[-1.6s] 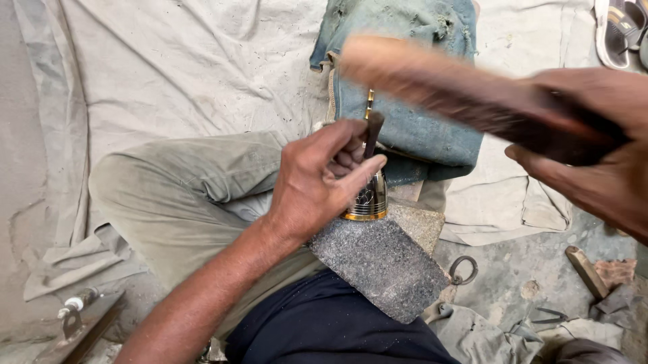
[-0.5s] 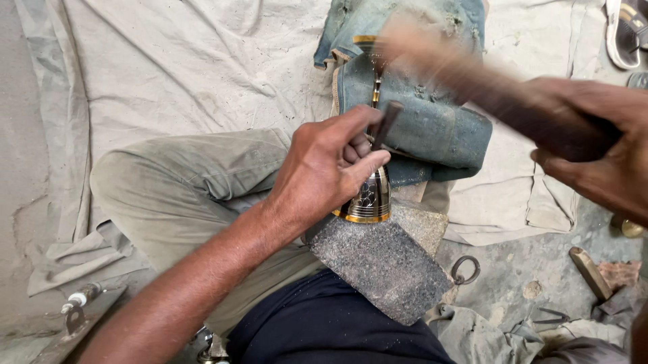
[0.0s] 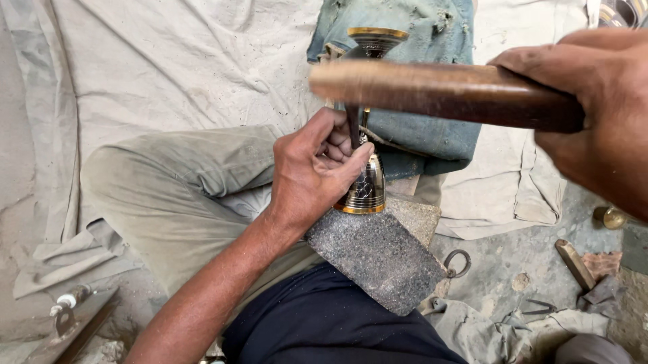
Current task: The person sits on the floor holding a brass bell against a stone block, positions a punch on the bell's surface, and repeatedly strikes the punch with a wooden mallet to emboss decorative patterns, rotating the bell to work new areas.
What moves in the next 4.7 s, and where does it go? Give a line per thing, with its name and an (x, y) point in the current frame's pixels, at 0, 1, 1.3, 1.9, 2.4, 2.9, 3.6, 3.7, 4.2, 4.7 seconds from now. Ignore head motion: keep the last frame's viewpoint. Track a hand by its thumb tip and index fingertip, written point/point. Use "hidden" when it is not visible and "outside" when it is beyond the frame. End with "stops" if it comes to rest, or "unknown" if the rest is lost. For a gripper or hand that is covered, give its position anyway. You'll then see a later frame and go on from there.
wooden mallet stick: (446, 93) (507, 201) (509, 222) (560, 200) (569, 87) (504, 160) (571, 176) (539, 124) (499, 46) (455, 37)
dark metal punch: (353, 126) (427, 163) (426, 180) (376, 115) (385, 124) (397, 142) (367, 120) (365, 114) (357, 115) (309, 120)
left hand: (369, 148)/(353, 130) (408, 182)/(437, 155) (403, 181)/(430, 169) (375, 150)/(374, 118) (380, 156)/(387, 112) (381, 169)/(401, 132) (363, 153)/(375, 109) (363, 149)/(371, 108) (357, 147)/(361, 116) (327, 143)/(316, 125)
right hand: (494, 110)/(493, 50) (466, 234)/(479, 222) (460, 232)/(474, 227) (501, 222)/(528, 192) (516, 178)/(518, 153) (516, 195)/(532, 169) (506, 197)/(526, 177) (507, 185)/(522, 166) (525, 112)/(504, 70) (511, 102)/(511, 46)

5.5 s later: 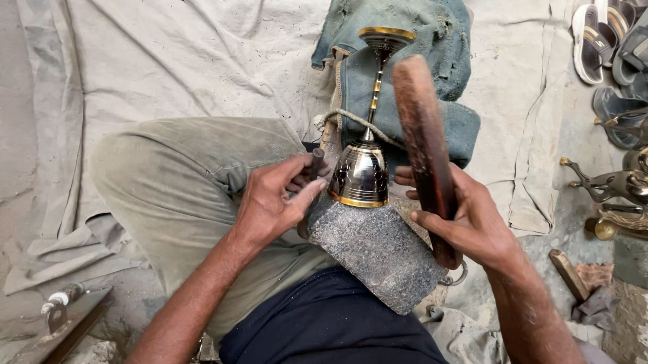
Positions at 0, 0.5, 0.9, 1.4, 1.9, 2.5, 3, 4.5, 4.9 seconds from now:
wooden mallet stick: (427, 162) (422, 166) (501, 178) (494, 211) (474, 224) (550, 202) (494, 105) (526, 257) (514, 201)
dark metal punch: (316, 165) (323, 168) (396, 151) (431, 172) (429, 192) (399, 141) (351, 141) (414, 206) (414, 159)
left hand: (323, 184)/(317, 157) (333, 186)/(329, 157) (391, 180)/(396, 153) (408, 171)/(441, 160) (416, 175)/(424, 181) (392, 170)/(403, 135) (373, 161)/(354, 148) (410, 193)/(398, 198) (395, 182)/(418, 147)
right hand: (415, 216)/(411, 162) (413, 223)/(407, 169) (462, 229)/(473, 202) (453, 236)/(470, 231) (453, 233)/(467, 232) (484, 218)/(493, 215) (513, 155)/(526, 110) (475, 219)/(485, 224) (459, 221)/(470, 216)

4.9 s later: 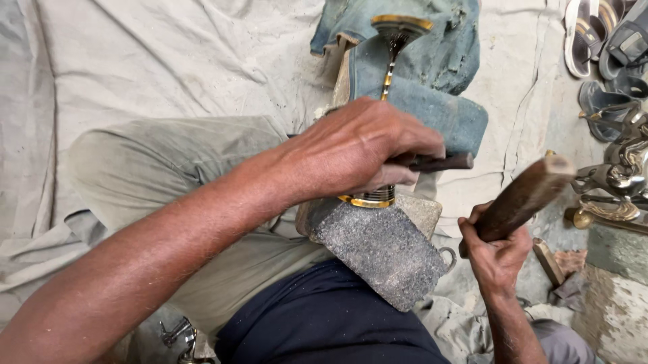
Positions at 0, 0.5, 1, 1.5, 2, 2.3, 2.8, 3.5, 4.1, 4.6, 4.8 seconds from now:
wooden mallet stick: (521, 200) (505, 209) (486, 195) (493, 147) (486, 51) (440, 53) (570, 96) (560, 205) (545, 201) (573, 156) (515, 93)
dark metal punch: (437, 163) (448, 180) (441, 169) (418, 137) (366, 127) (386, 126) (424, 142) (435, 147) (441, 165) (421, 134) (409, 127)
left hand: (416, 187)/(443, 151) (420, 178)/(452, 169) (416, 182)/(454, 159) (405, 163)/(413, 133) (388, 152)/(367, 137) (397, 155)/(385, 128) (415, 169)/(423, 135) (412, 172)/(437, 138) (413, 183)/(454, 155) (407, 163)/(424, 123) (399, 159)/(409, 119)
right hand: (464, 220)/(476, 215) (460, 212)/(474, 209) (479, 203)/(490, 196) (517, 178)/(529, 148) (538, 95)/(552, 65) (521, 104)/(510, 85) (520, 165)/(526, 145) (487, 215)/(503, 208) (493, 201)/(510, 188) (518, 167)/(535, 143) (521, 145)/(529, 119)

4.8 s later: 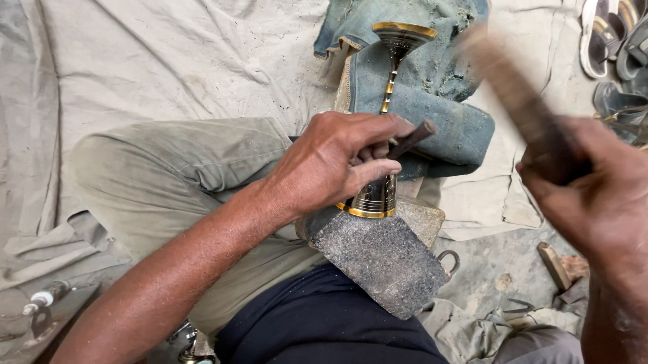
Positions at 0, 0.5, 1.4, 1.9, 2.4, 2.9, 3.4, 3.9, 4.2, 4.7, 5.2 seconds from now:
wooden mallet stick: (521, 106) (524, 57) (510, 47) (586, 114) (570, 214) (593, 73) (472, 53) (450, 47) (598, 89) (574, 203) (453, 41)
dark metal punch: (408, 142) (341, 130) (379, 126) (424, 146) (409, 127) (403, 124) (369, 112) (374, 115) (404, 123) (368, 103) (334, 118)
left hand: (397, 174)/(408, 134) (366, 153)/(345, 142) (388, 159)/(374, 131) (407, 178)/(413, 144) (401, 165)/(411, 127) (390, 164)/(405, 111) (374, 143)/(366, 123) (384, 148)/(374, 118) (393, 160)/(399, 119) (375, 139)/(370, 116) (353, 145)/(344, 126)
right hand: (526, 160)/(535, 134) (538, 113)/(552, 77) (540, 117)/(520, 89) (525, 182)/(536, 163) (508, 206)/(536, 198) (525, 159)/(549, 139) (527, 105)/(532, 61) (521, 99)/(519, 58) (531, 161)/(536, 136) (524, 192)/(553, 179) (505, 92)/(512, 48)

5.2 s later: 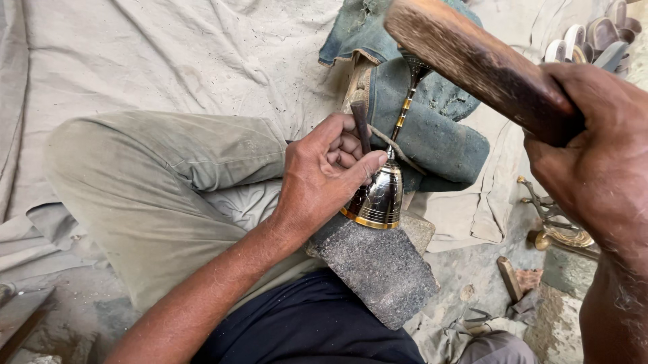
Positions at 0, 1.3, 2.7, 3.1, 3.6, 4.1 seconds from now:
wooden mallet stick: (484, 69) (491, 41) (498, 158) (523, 180) (520, 215) (463, 213)
dark metal punch: (362, 128) (373, 127) (409, 166) (414, 178) (354, 159) (390, 206)
black and gold long-stemmed brass bell: (378, 195) (378, 195) (378, 195) (378, 195) (378, 195) (403, 202)
left hand: (379, 156)/(370, 137) (386, 158)/(376, 130) (398, 195)/(406, 158) (397, 206)/(406, 171) (358, 186)/(357, 151) (377, 220)/(389, 199)
right hand: (527, 121)/(539, 82) (514, 95)/(498, 63) (521, 189)/(532, 174) (521, 207)/(537, 192) (455, 256)/(467, 232) (429, 261)/(432, 219)

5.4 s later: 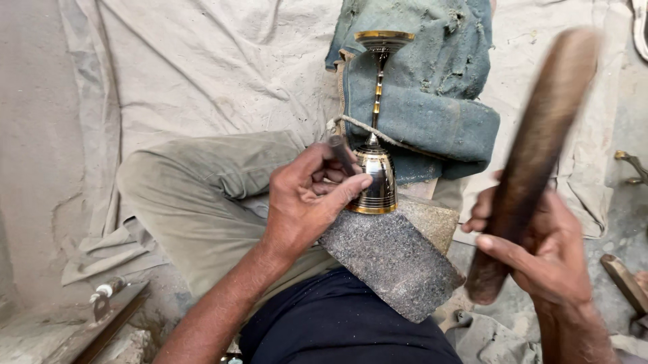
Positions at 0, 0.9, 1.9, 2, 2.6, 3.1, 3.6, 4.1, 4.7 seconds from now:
wooden mallet stick: (532, 167) (509, 232) (560, 213) (576, 166) (465, 119) (594, 154) (511, 202) (528, 222) (574, 168)
dark metal punch: (344, 158) (422, 191) (343, 153) (340, 153) (369, 147) (411, 165) (430, 172) (428, 186) (385, 137)
left hand: (367, 179)/(357, 159) (393, 195)/(436, 179) (364, 175)/(350, 156) (362, 171)/(346, 159) (378, 178)/(366, 145) (398, 193)/(407, 158) (407, 193)/(437, 162) (404, 189)/(436, 176) (382, 168)/(385, 134)
right hand: (485, 235)/(501, 186) (468, 246)/(484, 246) (521, 197)/(530, 165) (512, 175)/(518, 141) (522, 130)/(501, 97) (522, 202)/(531, 192) (477, 228)/(488, 218) (484, 223)/(501, 216) (518, 187)/(537, 157)

